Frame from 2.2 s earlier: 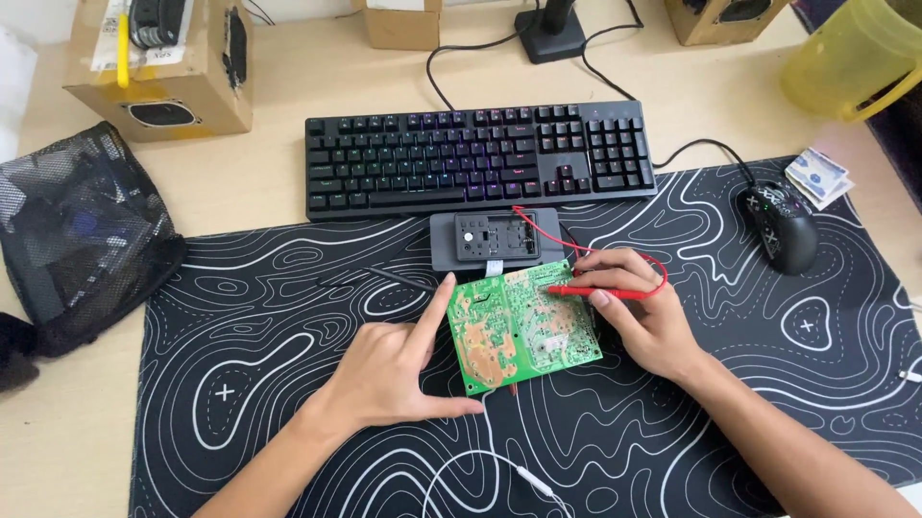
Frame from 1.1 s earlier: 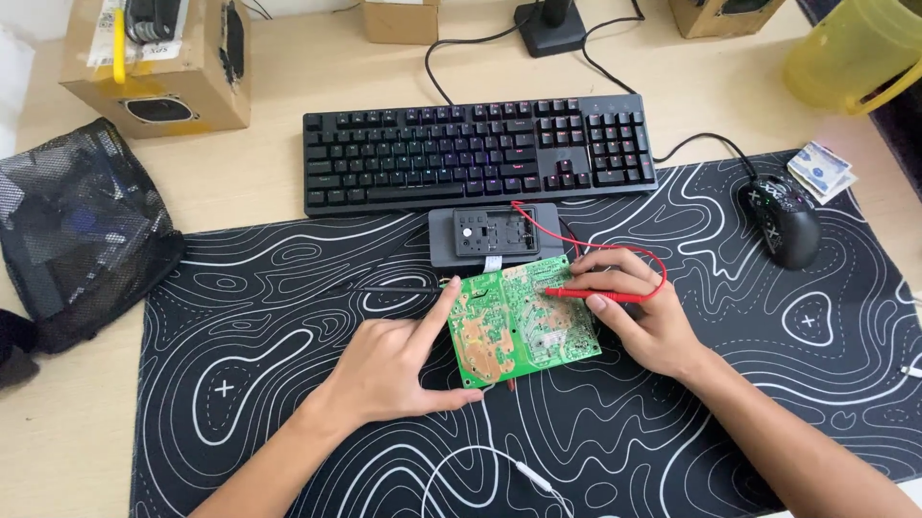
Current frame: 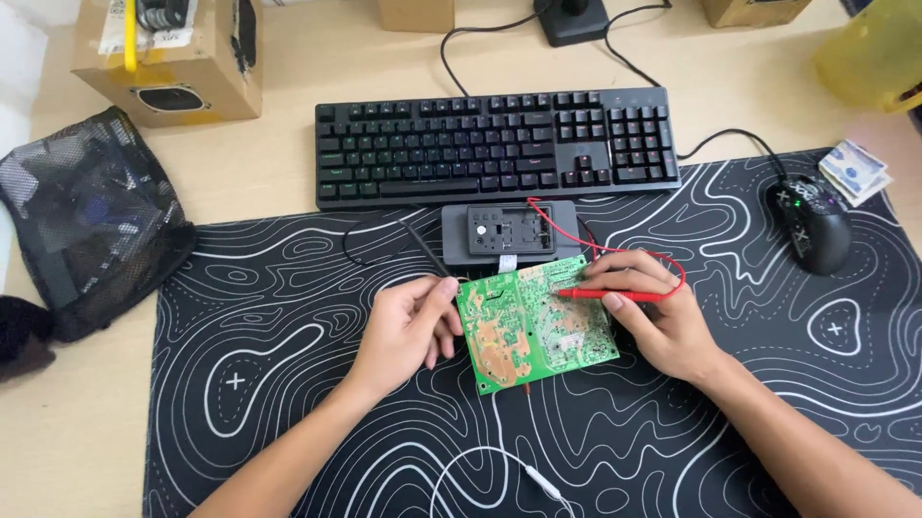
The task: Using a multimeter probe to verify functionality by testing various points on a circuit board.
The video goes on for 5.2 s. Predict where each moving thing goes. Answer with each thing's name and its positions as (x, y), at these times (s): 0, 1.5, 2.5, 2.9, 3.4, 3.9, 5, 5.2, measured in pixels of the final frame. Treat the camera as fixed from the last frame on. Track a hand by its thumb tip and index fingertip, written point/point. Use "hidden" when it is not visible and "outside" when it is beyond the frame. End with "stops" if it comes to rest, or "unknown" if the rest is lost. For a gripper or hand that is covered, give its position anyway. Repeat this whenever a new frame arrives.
red multimeter probe: (606, 295) (610, 292) (606, 296) (632, 288) (566, 371) (546, 362) (471, 354) (469, 352)
black multimeter probe: (426, 250) (479, 267) (486, 281) (431, 257) (411, 287) stops
left hand: (450, 286)/(468, 302) (448, 304)/(458, 316) (444, 302)/(457, 316) (454, 304)/(453, 333) (539, 385)/(524, 354) (519, 373)/(521, 355) (484, 359)/(481, 358) (482, 358)/(480, 357)
right hand: (607, 293)/(583, 287) (610, 290)/(587, 284) (609, 292)/(585, 288) (629, 284)/(608, 284) (552, 380)/(534, 364) (666, 299)/(641, 270) (794, 236)/(827, 191) (794, 236)/(826, 191)

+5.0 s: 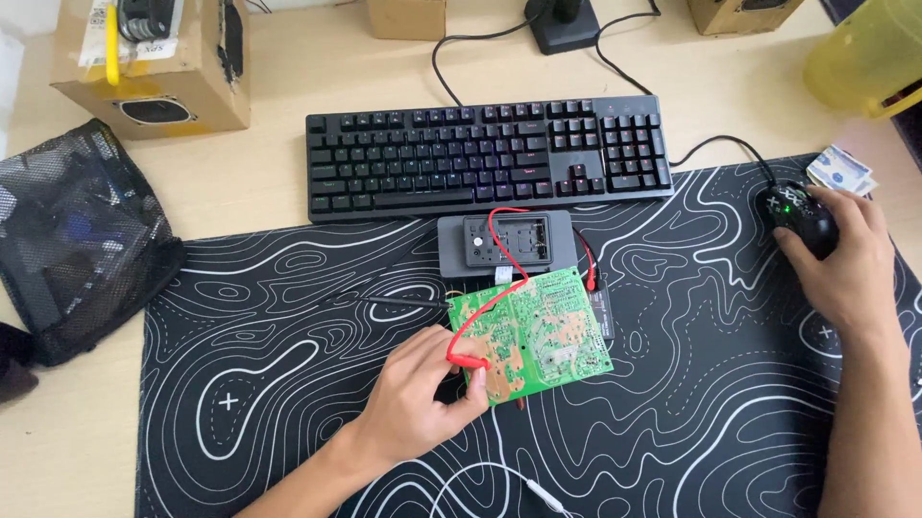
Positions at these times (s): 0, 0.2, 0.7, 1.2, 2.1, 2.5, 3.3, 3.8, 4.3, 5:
red multimeter probe: (468, 361) (466, 359) (460, 354) (455, 338) (455, 335) (464, 347) (499, 378) (517, 358) (609, 275) (628, 284)
left hand: (482, 365)/(479, 365) (479, 365)/(477, 363) (477, 359)/(476, 358) (471, 350)/(472, 337) (476, 342)/(473, 327) (483, 348)/(488, 337) (500, 356)/(504, 339) (513, 353)/(508, 338) (475, 337)/(458, 363) (470, 332)/(459, 367)
right hand: (782, 234)/(813, 190) (781, 234)/(812, 190) (782, 234)/(814, 186) (607, 340)/(603, 342) (602, 350)/(606, 354) (602, 351)/(607, 354) (540, 396)/(527, 341) (514, 368)/(501, 336) (609, 279)/(600, 273) (605, 284)/(601, 288)

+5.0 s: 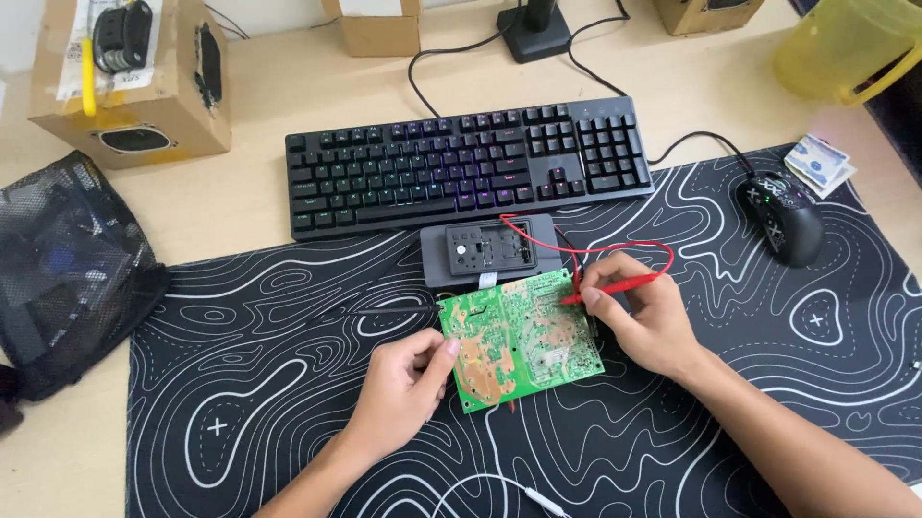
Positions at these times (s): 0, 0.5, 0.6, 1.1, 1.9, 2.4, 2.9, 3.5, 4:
red multimeter probe: (611, 288) (617, 298) (616, 297) (615, 316) (592, 364) (569, 359) (570, 328) (592, 283) (596, 268)
right hand: (588, 289)/(585, 294) (598, 298)/(594, 305) (598, 302)/(595, 308) (596, 324)/(596, 331) (568, 370)/(572, 380) (545, 370)/(543, 366) (547, 336)/(539, 320) (563, 290)/(560, 280) (572, 281)/(580, 259)

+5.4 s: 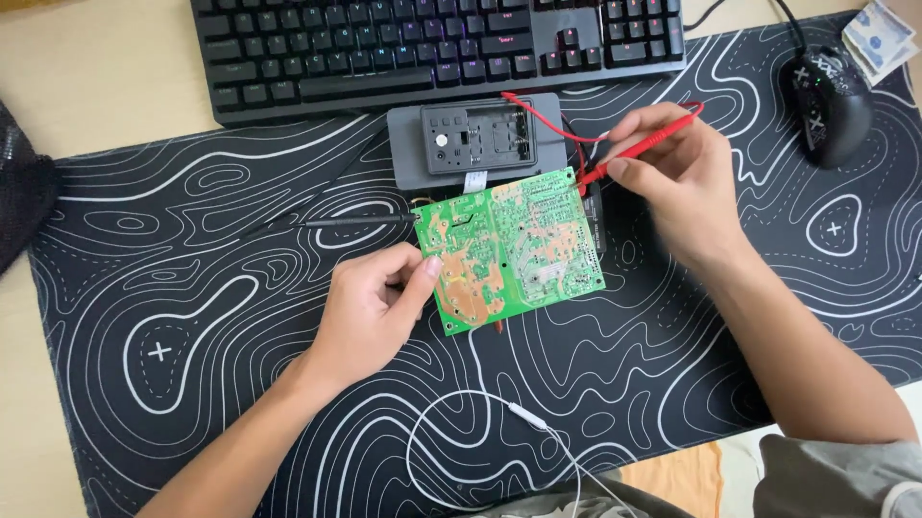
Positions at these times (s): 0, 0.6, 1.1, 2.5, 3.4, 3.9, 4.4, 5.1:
red multimeter probe: (637, 148) (612, 167) (621, 162) (632, 150) (606, 173) (631, 157) (639, 144) (618, 168)
right hand: (609, 161)/(614, 132) (579, 182)/(587, 159) (587, 177)/(597, 150) (602, 168)/(607, 142) (575, 189)/(582, 174) (600, 173)/(608, 155) (610, 159)/(619, 143) (585, 179)/(588, 167)

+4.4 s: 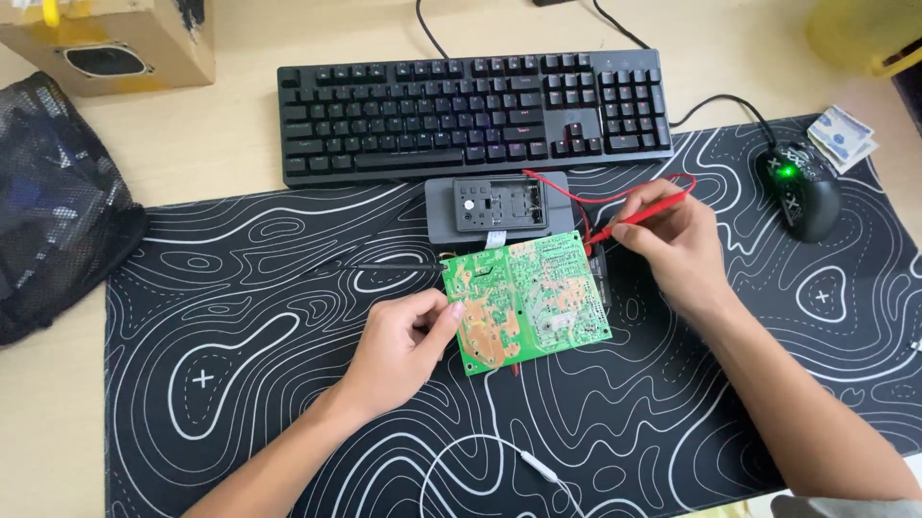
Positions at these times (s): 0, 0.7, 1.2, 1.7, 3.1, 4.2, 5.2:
red multimeter probe: (635, 217) (618, 236) (609, 248) (612, 257) (627, 230) (625, 225) (629, 234)
right hand: (611, 229)/(618, 216) (589, 244)/(591, 234) (579, 262)/(583, 252) (581, 269)/(581, 255) (601, 234)/(598, 234) (598, 226)/(594, 227) (592, 237)/(590, 232)

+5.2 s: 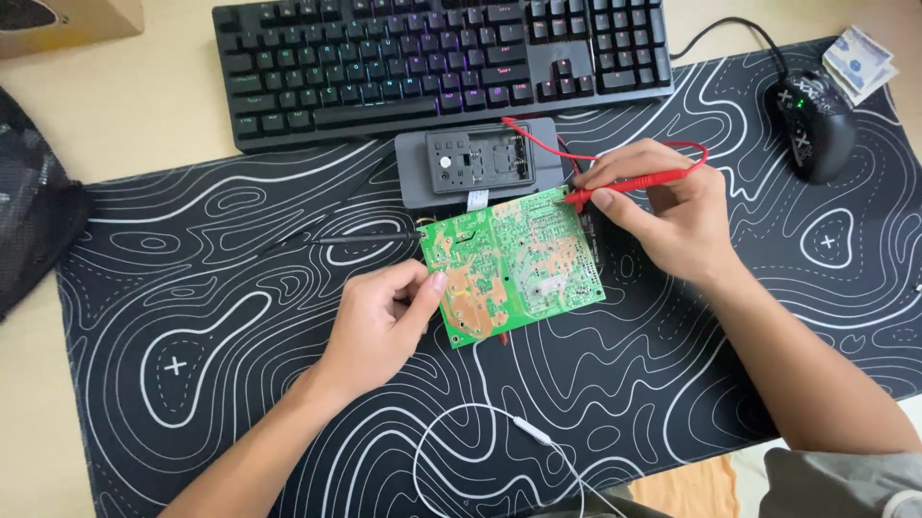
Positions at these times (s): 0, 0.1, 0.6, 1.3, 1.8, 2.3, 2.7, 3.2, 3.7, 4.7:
red multimeter probe: (627, 184) (630, 180) (630, 177) (602, 220) (603, 218) (606, 218) (606, 214) (604, 211) (608, 204) (619, 193)
right hand: (586, 190)/(583, 184) (590, 188)/(586, 182) (598, 182)/(597, 183) (573, 225)/(565, 218) (578, 221)/(568, 214) (580, 224)/(569, 214) (579, 222)/(570, 213) (580, 217)/(570, 206) (583, 211)/(573, 202) (591, 199)/(585, 197)

